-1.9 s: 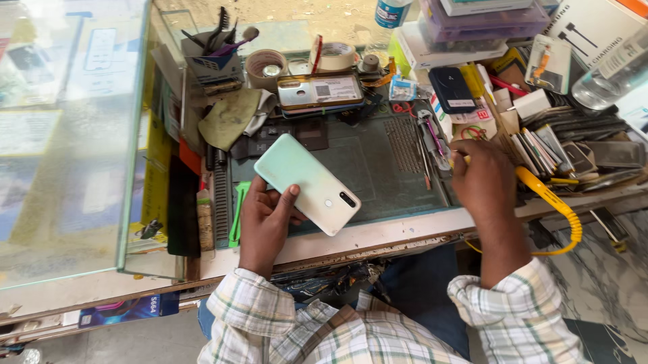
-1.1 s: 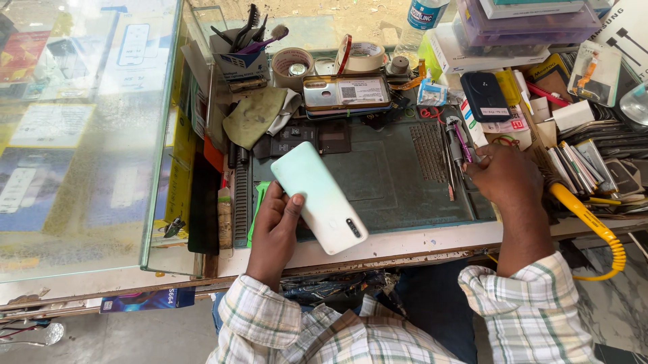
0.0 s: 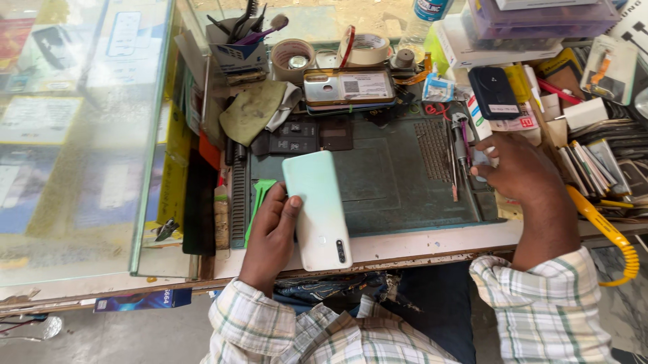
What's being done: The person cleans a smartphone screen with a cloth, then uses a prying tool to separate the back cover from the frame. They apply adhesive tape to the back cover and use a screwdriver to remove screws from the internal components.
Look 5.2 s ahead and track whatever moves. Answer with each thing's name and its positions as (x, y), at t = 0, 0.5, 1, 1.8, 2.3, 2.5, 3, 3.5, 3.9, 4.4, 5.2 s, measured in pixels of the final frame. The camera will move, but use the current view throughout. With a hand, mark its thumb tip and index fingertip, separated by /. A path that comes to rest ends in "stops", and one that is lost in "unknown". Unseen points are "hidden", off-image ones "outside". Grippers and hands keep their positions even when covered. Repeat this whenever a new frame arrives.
mint-green smartphone with cracked screen: (317, 210) (319, 211) (364, 220) (388, 209) (373, 202) (373, 198) (336, 212) (358, 227) (358, 226) (360, 228) (370, 245)
pale blue flat prying pick: (483, 159) (499, 140) (402, 192) (436, 213) (418, 199) (417, 213) (434, 214) (402, 213) (399, 213) (399, 218) (422, 206)
left hand: (297, 196)/(306, 185) (305, 190)/(312, 181) (356, 232)/(357, 203) (331, 251)/(362, 208) (329, 220)/(305, 176) (341, 225)/(343, 195) (304, 178)/(308, 167) (358, 196)/(328, 159) (361, 202)/(335, 174) (363, 205)/(338, 177) (388, 231)/(345, 166)
right hand: (474, 170)/(483, 145) (494, 140)/(511, 145) (402, 193)/(396, 190) (449, 190)/(417, 160) (432, 194)/(430, 184) (426, 211)/(425, 205) (432, 212)/(429, 206) (392, 217)/(387, 205) (387, 214)/(385, 215) (385, 217)/(387, 217) (406, 210)/(401, 205)

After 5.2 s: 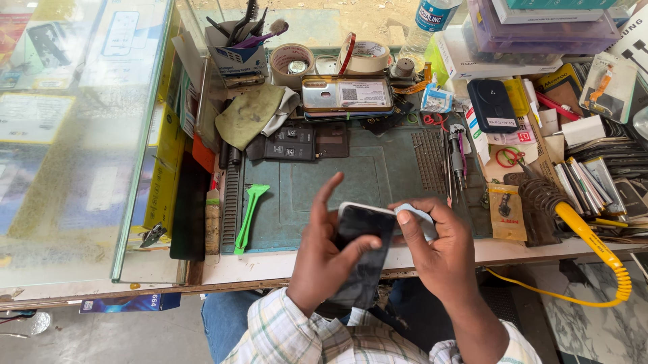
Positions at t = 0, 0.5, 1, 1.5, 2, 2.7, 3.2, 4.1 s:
mint-green smartphone with cracked screen: (360, 255) (381, 243) (369, 229) (341, 206) (357, 218) (346, 225) stops
pale blue flat prying pick: (415, 216) (446, 214) (408, 197) stops
SIM ejector pin on bead chain: hidden hidden hidden hidden (451, 345) (409, 333) (367, 308) hidden
left hand: (380, 241)/(339, 173) (360, 280)/(357, 264) (343, 252)/(343, 232) (326, 232)/(322, 217) (347, 225)/(339, 205) outside/(396, 351) (313, 327)/(312, 335) (384, 334)/(383, 315)
right hand: (399, 219)/(395, 214) (436, 220)/(439, 207) (449, 214)/(448, 195) (464, 294)/(469, 280) outside (482, 332)/(460, 323) (515, 297)/(498, 260) (371, 335)/(365, 320)

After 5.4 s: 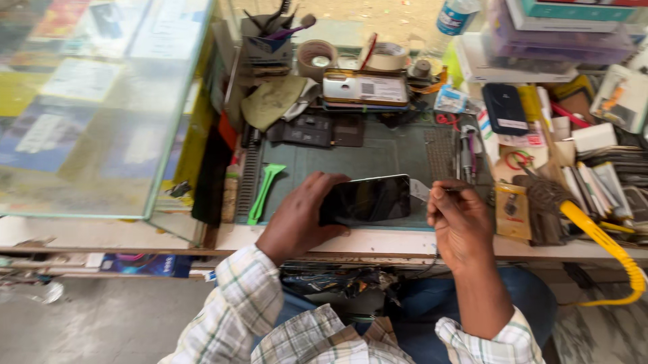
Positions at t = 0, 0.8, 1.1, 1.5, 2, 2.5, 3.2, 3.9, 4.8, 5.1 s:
mint-green smartphone with cracked screen: (366, 199) (378, 210) (379, 210) (377, 208) (382, 204) (364, 194) (361, 192) (344, 195) (345, 186) (345, 186)
SIM ejector pin on bead chain: (446, 190) (442, 191) (442, 192) (439, 190) (454, 182) (473, 198) (489, 289) hidden hidden hidden
left hand: (347, 233)/(346, 180) (350, 225)/(363, 195) (350, 224)/(363, 195) (350, 223)/(363, 194) (352, 221)/(362, 190) (346, 211)/(342, 180) (342, 208)/(335, 179) (354, 200)/(340, 177) (357, 192)/(336, 159) (357, 192)/(339, 161)
right hand: (439, 194)/(440, 186) (418, 200)/(418, 190) (419, 198)/(421, 190) (415, 196)/(416, 188) (422, 187)/(430, 177) (461, 206)/(456, 203) (487, 296)/(502, 289) (372, 236)/(371, 219) (377, 220)/(378, 225) (378, 220)/(374, 220)

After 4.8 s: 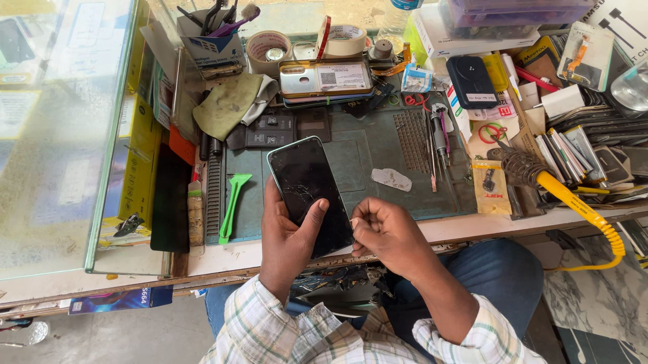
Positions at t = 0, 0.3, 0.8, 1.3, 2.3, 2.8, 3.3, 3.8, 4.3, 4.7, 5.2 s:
mint-green smartphone with cracked screen: (311, 196) (311, 197) (311, 198) (311, 201) (309, 200) (307, 201) (308, 201) (304, 201) (292, 208) stops
SIM tray with red and white card: hidden hidden (353, 226) (355, 226) (357, 227) (382, 153) (385, 137) stops
left hand: (324, 201)/(298, 168) (324, 201)/(301, 170) (324, 201)/(300, 171) (323, 202)/(297, 168) (321, 203)/(296, 167) (319, 201)/(293, 169) (320, 203)/(295, 169) (317, 203)/(293, 171) (297, 203)/(287, 177) (293, 199)/(289, 180) (299, 200)/(291, 178)
right hand: (352, 223)/(354, 228) (354, 224)/(350, 224) (359, 223)/(352, 215) (362, 223)/(357, 222) (364, 222)/(361, 220) (388, 149)/(385, 147) (388, 133)/(389, 133) (390, 131)/(389, 130) (381, 184)/(389, 176) (387, 188)/(388, 172) (394, 195)/(392, 174)

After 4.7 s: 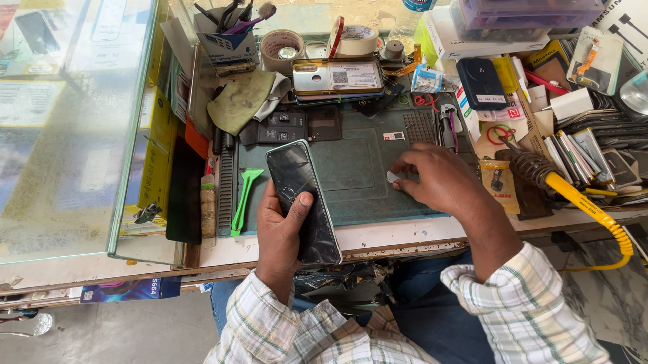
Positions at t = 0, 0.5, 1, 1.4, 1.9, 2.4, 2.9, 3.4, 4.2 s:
pale blue flat prying pick: (396, 177) (399, 181) (402, 180) (405, 183) (405, 184) (397, 191) (373, 236) stops
left hand: (308, 194)/(303, 176) (314, 195)/(305, 174) (320, 195)/(308, 173) (320, 195)/(310, 175) (321, 195)/(310, 174) (323, 196)/(309, 169) (327, 198)/(300, 173) (332, 201)/(305, 175) (339, 199)/(309, 176)
right hand: (397, 186)/(399, 171) (403, 194)/(402, 173) (405, 194)/(409, 177) (404, 194)/(414, 177) (405, 196)/(412, 178) (395, 200)/(395, 180) (366, 237)/(363, 234) (363, 241)/(363, 233) (357, 230)/(362, 224)

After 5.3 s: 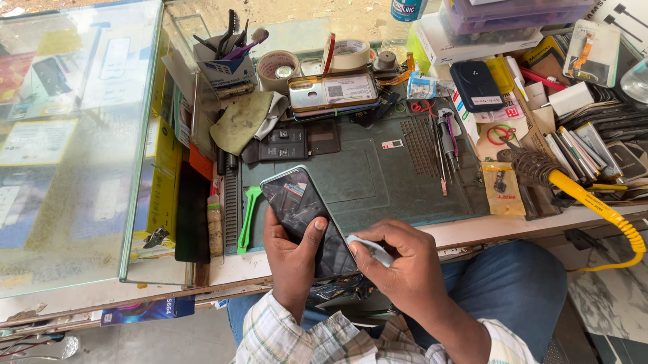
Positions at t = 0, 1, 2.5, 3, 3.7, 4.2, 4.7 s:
mint-green smartphone with cracked screen: (310, 222) (323, 217) (340, 228) (338, 237) (340, 204) stops
pale blue flat prying pick: (371, 249) (371, 234) (404, 186) (409, 192) (416, 201) (416, 207) (413, 200)
left hand: (323, 218)/(301, 194) (345, 217)/(320, 196) (345, 211)/(346, 190) (353, 226)/(356, 204) (354, 208)/(321, 188) stops
right hand: (355, 247)/(356, 240) (355, 227)/(358, 217) (395, 180)/(389, 165) (380, 193)/(370, 180) (404, 203)/(401, 178) (399, 204)/(401, 194) (396, 196)/(398, 187)

